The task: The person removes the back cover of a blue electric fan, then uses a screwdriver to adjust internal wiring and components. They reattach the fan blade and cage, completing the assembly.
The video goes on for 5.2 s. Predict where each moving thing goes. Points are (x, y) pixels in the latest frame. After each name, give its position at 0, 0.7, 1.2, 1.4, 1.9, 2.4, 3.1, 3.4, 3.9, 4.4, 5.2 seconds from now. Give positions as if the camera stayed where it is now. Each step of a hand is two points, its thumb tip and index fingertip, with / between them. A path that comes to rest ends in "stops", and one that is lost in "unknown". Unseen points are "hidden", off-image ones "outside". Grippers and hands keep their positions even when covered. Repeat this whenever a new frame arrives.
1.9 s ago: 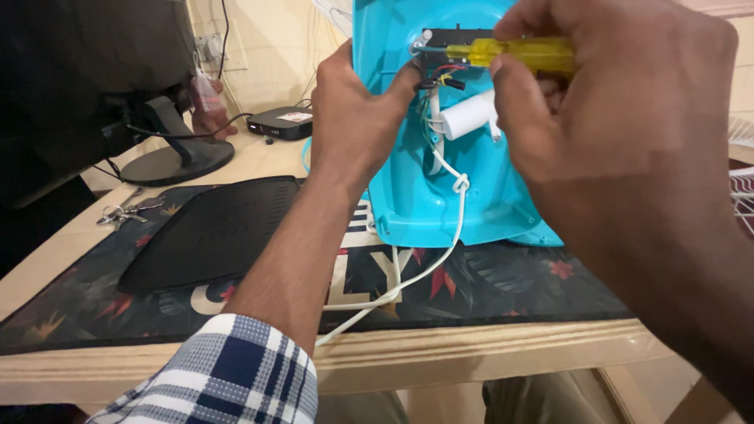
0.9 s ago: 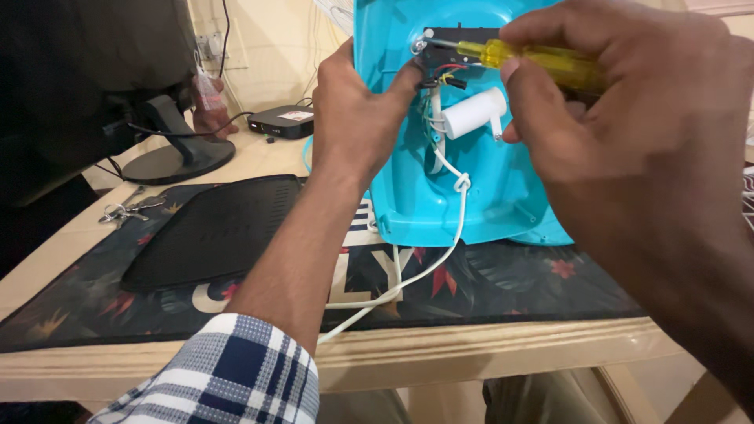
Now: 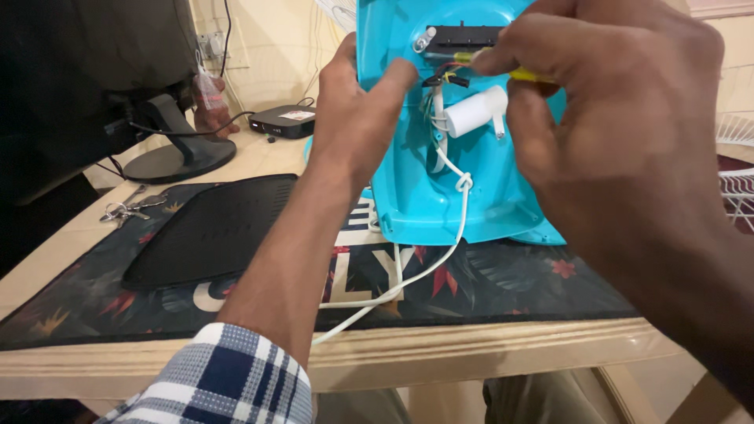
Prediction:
yellow screwdriver: (483, 62) (645, 251) (540, 260) (532, 258) stops
blue electric fan: (465, 130) (474, 124) (475, 125) (476, 121) (454, 133) (453, 137) (453, 136) (452, 136) (451, 134) (482, 130) (482, 130)
black plastic base cover: (216, 230) (216, 230) (216, 230) (216, 230) (216, 230) (216, 230) (216, 230) (216, 230) (216, 230) (216, 230) (233, 225)
small metal screw: (419, 46) (419, 46) (419, 46) (419, 46) hidden hidden hidden (424, 52) (420, 50) (380, 124) (330, 215)
left hand: (407, 67)/(401, 48) (422, 41)/(419, 40) (415, 46)/(405, 49) (401, 54)/(404, 53) (397, 81)/(398, 57) (412, 89)/(406, 50) (414, 92)/(410, 55) (412, 91)/(408, 56) (409, 94)/(401, 59) (388, 107)/(347, 57) (300, 263)/(276, 250)
right hand: (519, 78)/(489, 59) (647, 259)/(639, 233) (557, 273)/(549, 250) (535, 198)/(540, 183) (403, 50)/(429, 57) (424, 52)/(430, 47) (433, 57)/(438, 46) (435, 58)/(436, 47) (427, 42)/(441, 35) (438, 124)/(446, 126) (333, 221)/(334, 221)

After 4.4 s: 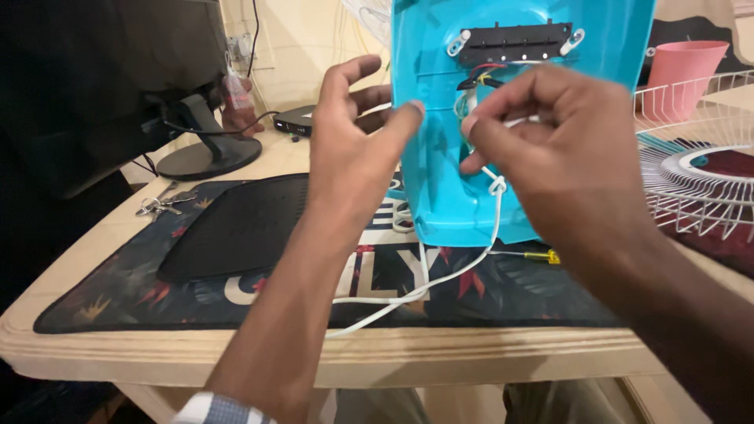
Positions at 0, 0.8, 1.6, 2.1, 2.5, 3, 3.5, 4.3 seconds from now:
yellow screwdriver: (549, 256) (549, 256) (549, 256) (549, 256) (549, 256) (549, 256) (549, 256) (584, 265)
black plastic base cover: (242, 226) (254, 223) (199, 221) stops
small metal screw: (408, 123) (355, 214) hidden hidden hidden hidden hidden hidden
left hand: (417, 106)/(376, 57) (323, 260)/(300, 248) (237, 261)/(237, 253) (268, 235)/(269, 227) (272, 215)/(273, 201) (399, 110)/(370, 82) (461, 77)/(399, 46) (489, 61)/(438, 49)
right hand: (470, 123)/(477, 125) (360, 219)/(360, 220) (328, 234)/(326, 231) (340, 239)/(332, 236) (339, 253)/(329, 237) (543, 198)/(547, 201) (596, 266)/(601, 247) (593, 274)/(596, 253)

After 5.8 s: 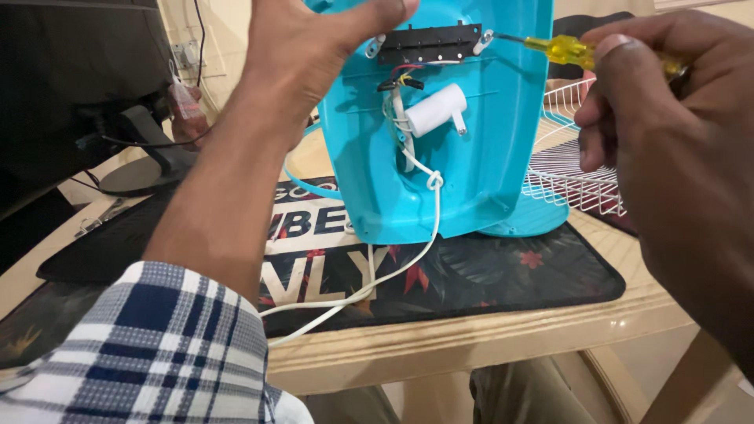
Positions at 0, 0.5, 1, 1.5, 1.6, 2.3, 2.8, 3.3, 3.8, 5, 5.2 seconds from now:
yellow screwdriver: (577, 52) (571, 57) (562, 38) (560, 45) (560, 52) (569, 37) (572, 47) (559, 47) (563, 51) (567, 69) (557, 68)
left hand: (401, 20)/outside (406, 41)/outside (413, 47)/outside (414, 51)/outside (410, 56)/outside (411, 52)/outside (405, 54)/outside (406, 57)/outside (408, 55)/outside (399, 54)/outside (396, 52)/outside
right hand: (623, 42)/(584, 59) (606, 53)/(574, 69) (577, 31)/(557, 50) (568, 48)/(555, 35) (567, 62)/(556, 40) (574, 46)/(559, 61) (572, 60)/(577, 27) (554, 36)/(553, 50) (562, 59)/(561, 48) (569, 82)/(559, 58) (569, 90)/(562, 73)

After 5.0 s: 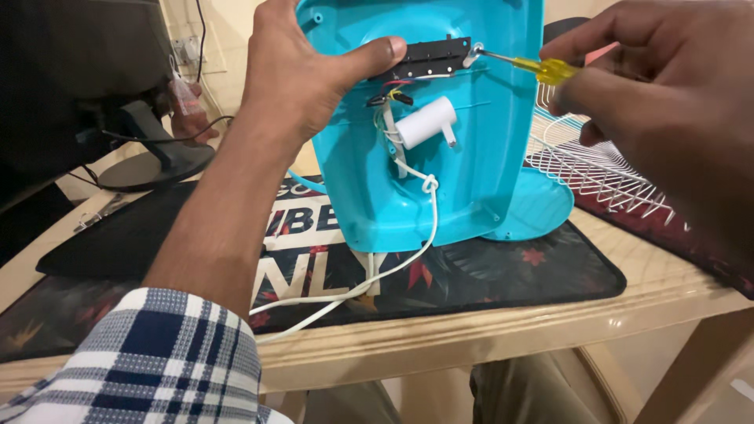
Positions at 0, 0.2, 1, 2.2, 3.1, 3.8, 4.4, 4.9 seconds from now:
yellow screwdriver: (556, 73) (546, 73) (543, 70) (533, 61) (531, 62) (542, 72) (535, 67) (524, 63)
right hand: (558, 85)/(550, 62) (559, 94)/(552, 76) (570, 69)/(551, 69) (519, 66)/(517, 41) (521, 68)/(534, 60) (524, 91)/(543, 93) (525, 84)/(529, 79) (546, 62)/(556, 78)

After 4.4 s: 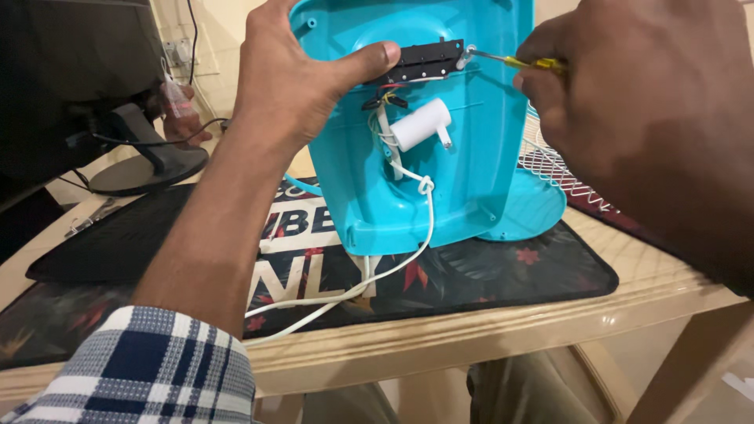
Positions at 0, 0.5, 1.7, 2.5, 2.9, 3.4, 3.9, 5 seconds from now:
yellow screwdriver: (536, 65) (525, 61) (546, 65) (539, 81) (539, 61) (537, 58) (551, 42) (535, 65)
right hand: (526, 82)/(530, 77) (548, 60)/(557, 76) (535, 90)/(520, 62) (546, 101)/(525, 79) (544, 72)/(532, 43) (542, 52)/(543, 41) (560, 58)/(533, 47) (513, 85)/(530, 61)

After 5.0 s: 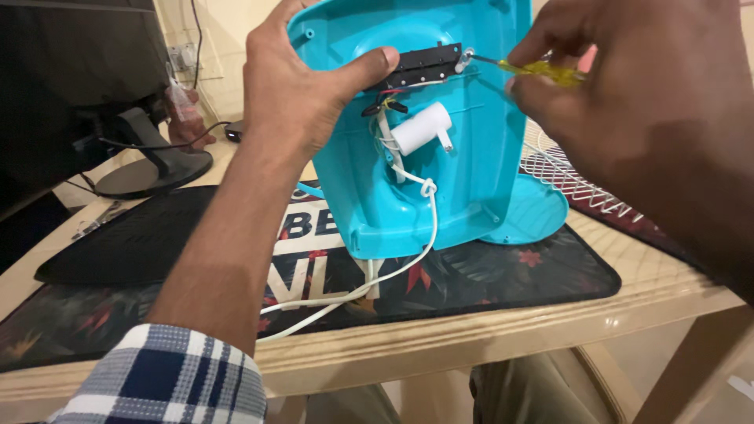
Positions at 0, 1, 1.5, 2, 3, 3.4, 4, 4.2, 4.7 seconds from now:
yellow screwdriver: (538, 71) (547, 76) (531, 84) (550, 104) (535, 100) (540, 90) (537, 87) (537, 68) (535, 73)
left hand: (391, 62)/(347, 10) (395, 66)/(350, 13) (395, 64)/(349, 10) (392, 66)/(347, 16) (394, 68)/(348, 23) (393, 63)/(348, 18) (393, 64)/(348, 16) (394, 66)/(346, 21) (394, 68)/(346, 27)
right hand: (516, 91)/(533, 66) (514, 88)/(539, 74) (533, 100)/(527, 93) (576, 105)/(554, 148) (553, 101)/(537, 136) (558, 94)/(577, 140) (559, 92)/(528, 122) (560, 82)/(547, 86) (529, 71)/(522, 50)

